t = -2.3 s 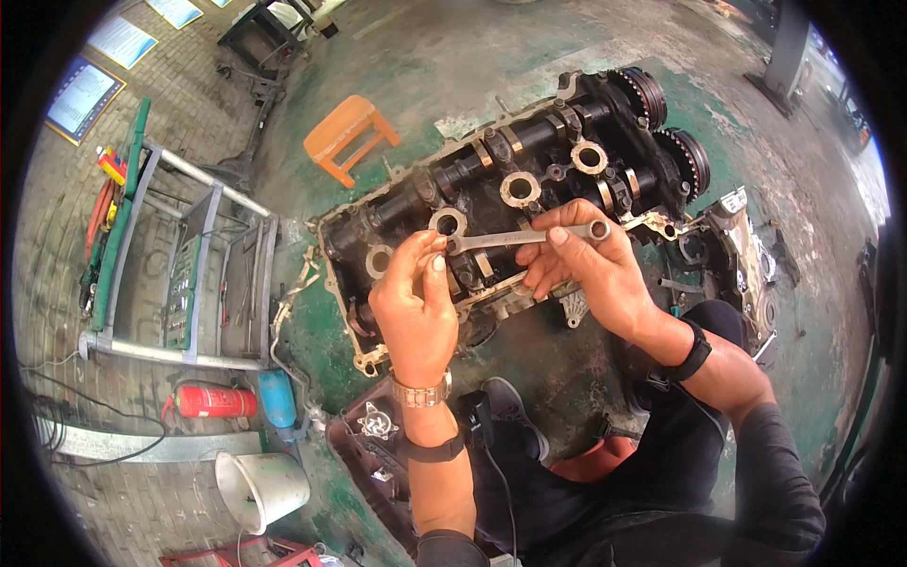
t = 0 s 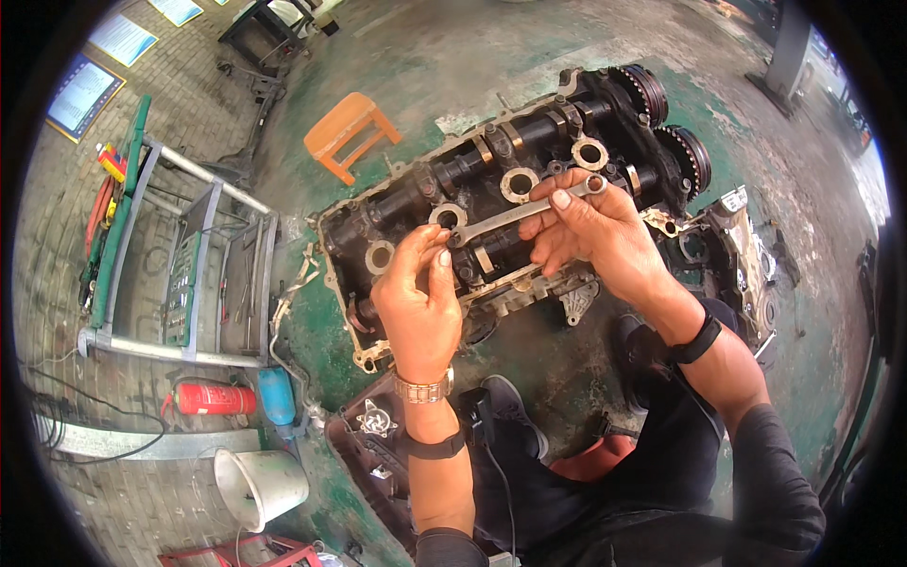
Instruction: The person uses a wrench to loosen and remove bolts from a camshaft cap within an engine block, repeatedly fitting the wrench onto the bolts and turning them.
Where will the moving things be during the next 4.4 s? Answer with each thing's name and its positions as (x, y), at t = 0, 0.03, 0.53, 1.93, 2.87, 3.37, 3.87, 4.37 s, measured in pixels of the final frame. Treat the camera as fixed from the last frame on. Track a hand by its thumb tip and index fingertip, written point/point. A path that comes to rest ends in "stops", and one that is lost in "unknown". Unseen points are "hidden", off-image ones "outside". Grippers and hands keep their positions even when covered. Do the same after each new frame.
right hand: (558, 189)/(535, 197) (558, 188)/(534, 196) (550, 197)/(552, 172) (568, 177)/(560, 151) (559, 192)/(560, 156) (556, 192)/(557, 159) (560, 207)/(560, 177) (561, 221)/(565, 193)

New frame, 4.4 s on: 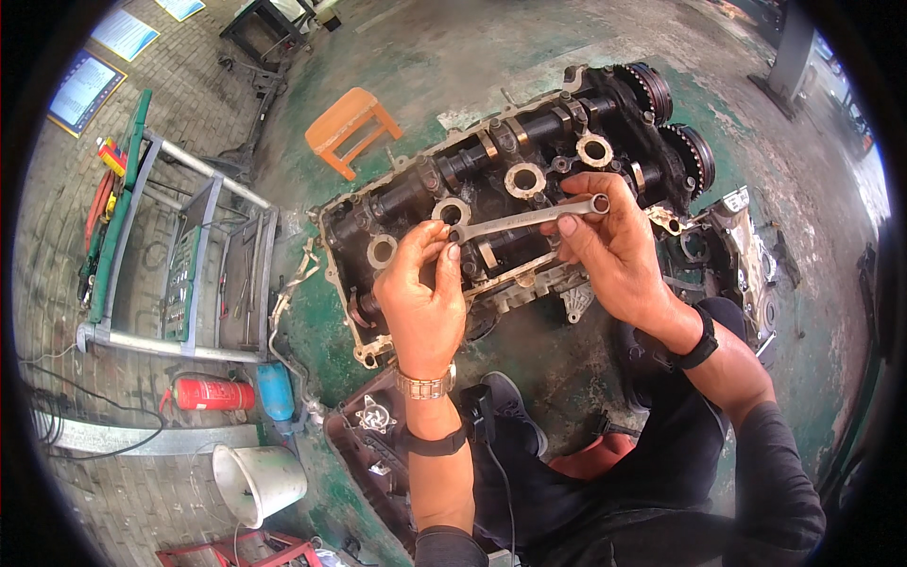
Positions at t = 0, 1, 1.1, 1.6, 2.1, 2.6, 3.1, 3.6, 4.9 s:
silver combination wrench: (529, 218) (550, 224) (562, 221) (547, 232) (542, 237) (506, 325) (556, 242) (535, 219) (505, 173)
right hand: (565, 217)/(569, 189) (608, 213)/(591, 211) (619, 192)/(600, 197) (594, 206)/(577, 204) (585, 216)/(573, 213) (531, 387)/(529, 369) (600, 256)/(578, 244) (585, 205)/(563, 201) (522, 152)/(535, 110)

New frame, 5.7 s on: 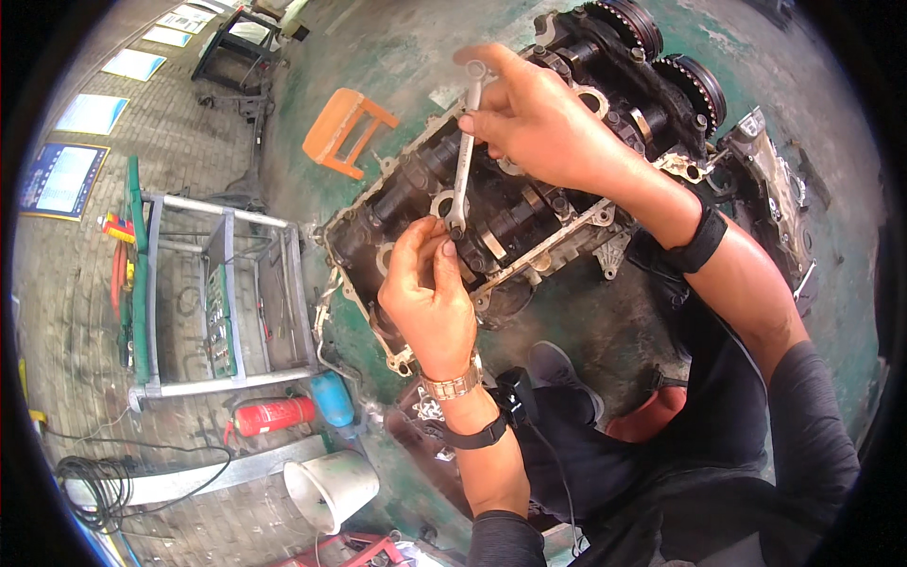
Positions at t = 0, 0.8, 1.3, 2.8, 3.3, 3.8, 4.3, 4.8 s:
silver combination wrench: (466, 147) (493, 154) (510, 183) (482, 288) (540, 183) (526, 180) stops
left hand: (443, 241)/(431, 218) (457, 248)/(435, 219) (453, 250)/(435, 226) (447, 252)/(439, 234) (450, 249)/(447, 222) (447, 247)/(436, 212) (450, 249)/(440, 215) (457, 251)/(453, 225)
right hand: (472, 115)/(468, 63) (511, 117)/(511, 91) (544, 136)/(546, 125) (503, 378)/(521, 346) (579, 178)/(567, 166) (579, 139)/(561, 139) (567, 143)/(555, 144) (567, 157)/(559, 149)

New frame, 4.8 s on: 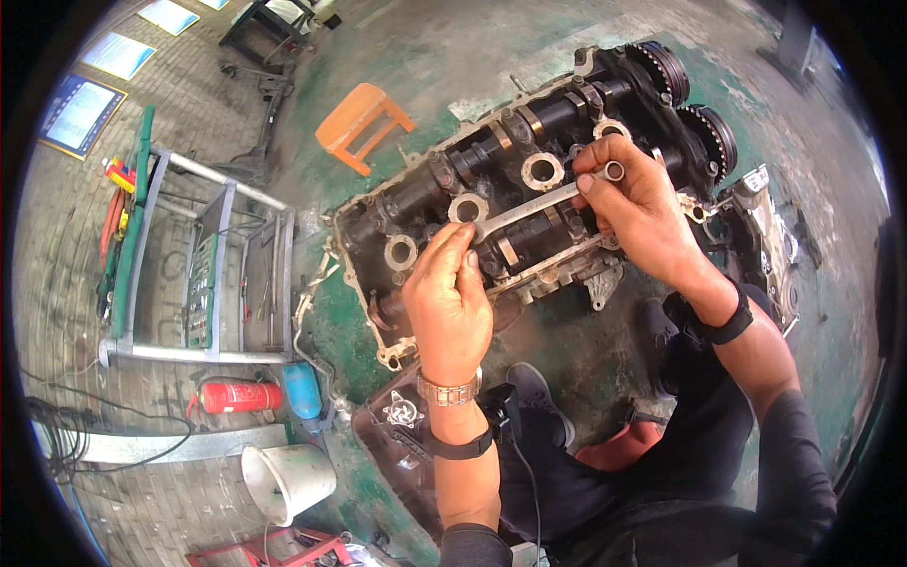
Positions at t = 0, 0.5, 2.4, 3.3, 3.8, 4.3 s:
silver combination wrench: (544, 201) (545, 212) (550, 213) (524, 213) (530, 231) (516, 264)
left hand: (468, 254)/(468, 229) (465, 255)/(467, 227) (455, 255)/(454, 218) (445, 260)/(447, 231) (448, 256)/(449, 231) (441, 261)/(446, 236)
right hand: (588, 181)/(580, 173) (596, 199)/(579, 196) (604, 204)/(570, 180) (569, 186)/(546, 180) (557, 247)/(556, 222) (533, 331)/(541, 310)

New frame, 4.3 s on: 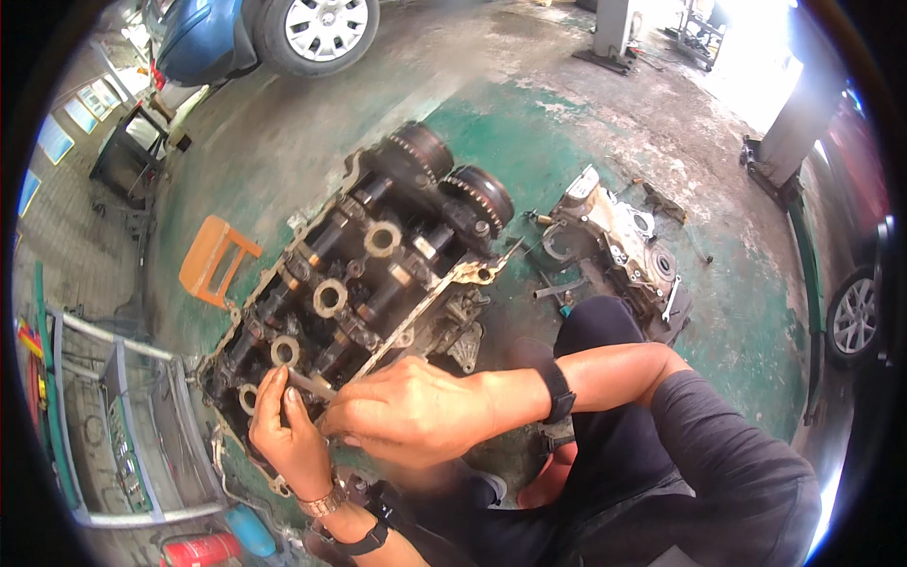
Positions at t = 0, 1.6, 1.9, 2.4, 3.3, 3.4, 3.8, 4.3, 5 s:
silver combination wrench: (323, 391) (343, 343) (329, 358) (326, 375) (314, 414) (313, 415) (342, 333) (343, 321) (382, 225)
left hand: (285, 394)/(282, 371) (293, 374)/(282, 352) (280, 387)/(274, 364) (280, 387)/(276, 367) (275, 387)/(273, 368) (274, 388)/(271, 369) (294, 384)/(286, 359) (298, 372)/(287, 353) (330, 349)/(321, 353)
right hand: (361, 439)/(356, 422) (380, 319)/(348, 310) (356, 343)/(337, 339) (361, 406)/(344, 389) (356, 493)/(347, 467) (359, 485)/(352, 461) (380, 313)/(345, 289) (386, 285)/(350, 264) (392, 192)/(382, 179)

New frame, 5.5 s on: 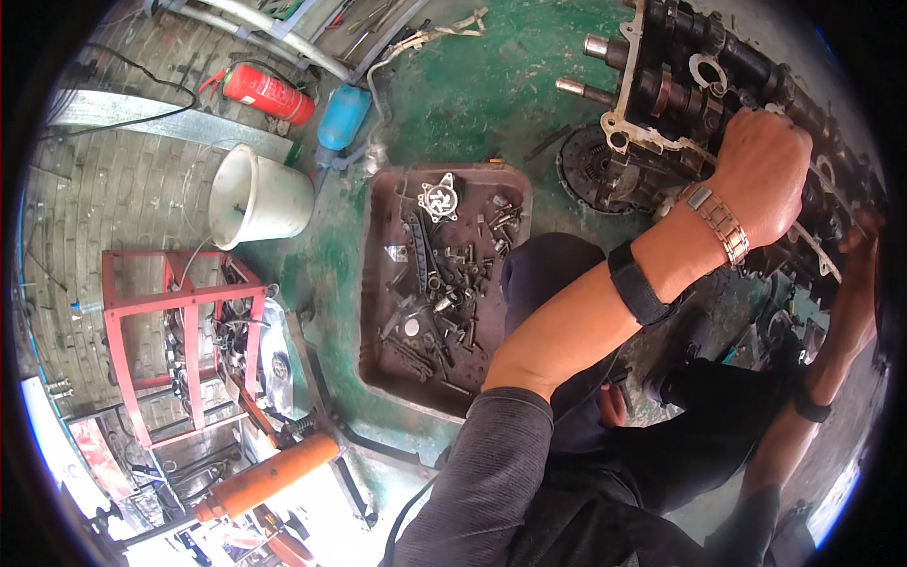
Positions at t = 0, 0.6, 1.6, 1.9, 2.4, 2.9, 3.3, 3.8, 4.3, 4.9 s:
silver combination wrench: (836, 196) (830, 210) (825, 200) (824, 198) (833, 218) (814, 220) (807, 219) (789, 219) (769, 200) (756, 184)
left hand: (791, 174)/(783, 169) (771, 144)/(788, 134) (759, 134)/(778, 122) (764, 136)/(780, 123) (762, 134)/(780, 123) (764, 132)/(778, 121) (769, 131)/(783, 123) (766, 127)/(781, 123) (728, 56)/(742, 50) (678, 29)/(688, 21)
right hand: (871, 235)/(869, 210) (857, 260)/(863, 234) (856, 237)/(858, 209) (859, 233)/(855, 205) (849, 262)/(849, 236) (819, 268)/(823, 242) (788, 270)/(803, 252) (748, 275)/(777, 246) (714, 267)/(740, 229) (712, 239)/(727, 204)

